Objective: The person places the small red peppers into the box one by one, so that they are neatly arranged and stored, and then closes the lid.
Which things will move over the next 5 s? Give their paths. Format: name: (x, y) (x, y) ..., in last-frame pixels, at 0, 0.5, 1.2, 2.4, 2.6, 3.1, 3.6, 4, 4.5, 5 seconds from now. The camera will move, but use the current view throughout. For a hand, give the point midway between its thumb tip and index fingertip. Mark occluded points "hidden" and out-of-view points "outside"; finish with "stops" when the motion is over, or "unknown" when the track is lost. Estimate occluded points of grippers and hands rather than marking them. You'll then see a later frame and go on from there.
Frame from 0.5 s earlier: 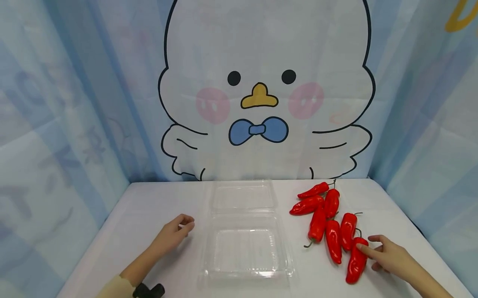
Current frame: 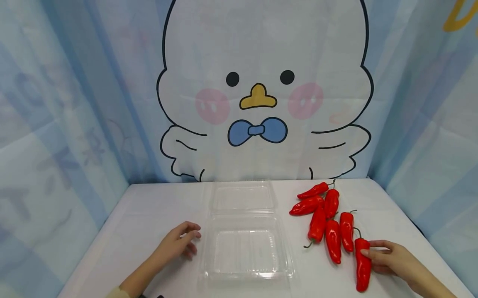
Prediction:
red pepper: (363, 264) (365, 260) (354, 253) (326, 244) (319, 241) (305, 237) (292, 234) (279, 236) (264, 241) (259, 250)
left hand: (200, 230) (204, 236) (209, 240) stops
right hand: (366, 248) (367, 242) (358, 235) (329, 229) (322, 226) (306, 221) (292, 218) (278, 221) (263, 228) (256, 243)

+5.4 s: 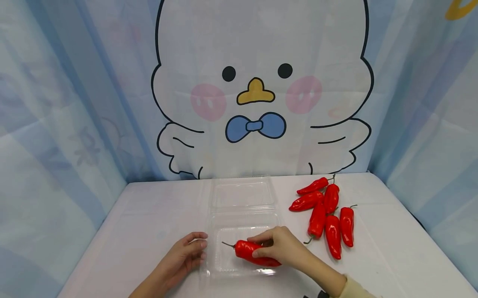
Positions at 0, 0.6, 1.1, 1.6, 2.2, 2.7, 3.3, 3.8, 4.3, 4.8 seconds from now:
right hand: (251, 248) (250, 254) (250, 256) (251, 255) (252, 248) (258, 240) (269, 235) (288, 232) (312, 231) (331, 226)

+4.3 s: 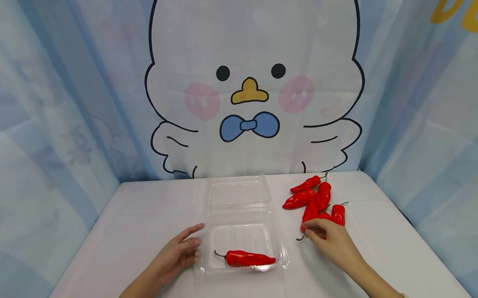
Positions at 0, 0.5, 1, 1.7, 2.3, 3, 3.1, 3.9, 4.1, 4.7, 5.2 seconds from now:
red pepper: (338, 217) (338, 217) (338, 217) (336, 219) (332, 219) (334, 222) (335, 222) (330, 222) (330, 222) (309, 222) (293, 224)
right hand: (305, 229) (323, 223) (337, 217) (345, 219) (338, 217) (339, 217) (339, 217) (333, 215) (332, 215) (313, 215) (296, 217)

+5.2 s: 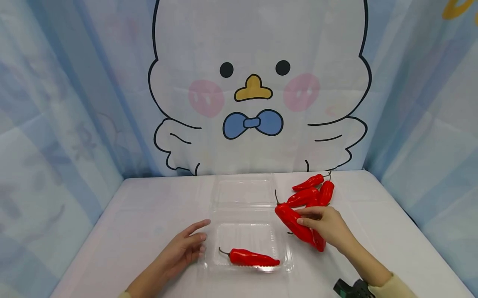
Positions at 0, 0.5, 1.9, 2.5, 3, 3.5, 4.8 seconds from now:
red pepper: (295, 224) (281, 226) (258, 242) (256, 245) stops
right hand: (298, 216) (284, 218) (258, 237) (258, 239) (258, 237) (263, 233) (301, 225)

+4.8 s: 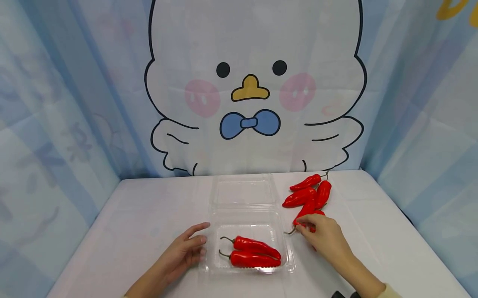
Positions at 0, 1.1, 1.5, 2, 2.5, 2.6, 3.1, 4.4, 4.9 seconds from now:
red pepper: (317, 219) (318, 229) (327, 230) (334, 228) (340, 228) (340, 227) (344, 228) (341, 225) (328, 222)
right hand: (298, 224) (321, 225) (327, 228) (338, 232) (344, 232) (345, 231) (350, 230) (348, 226) (334, 223)

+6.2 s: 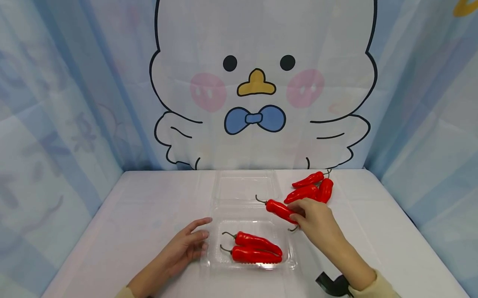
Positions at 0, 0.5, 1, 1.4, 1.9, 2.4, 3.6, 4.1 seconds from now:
red pepper: (285, 213) (265, 217) (254, 222) (255, 227) stops
right hand: (290, 212) (269, 216) (258, 222) (259, 227) (262, 227) (267, 226) (308, 214) (307, 212)

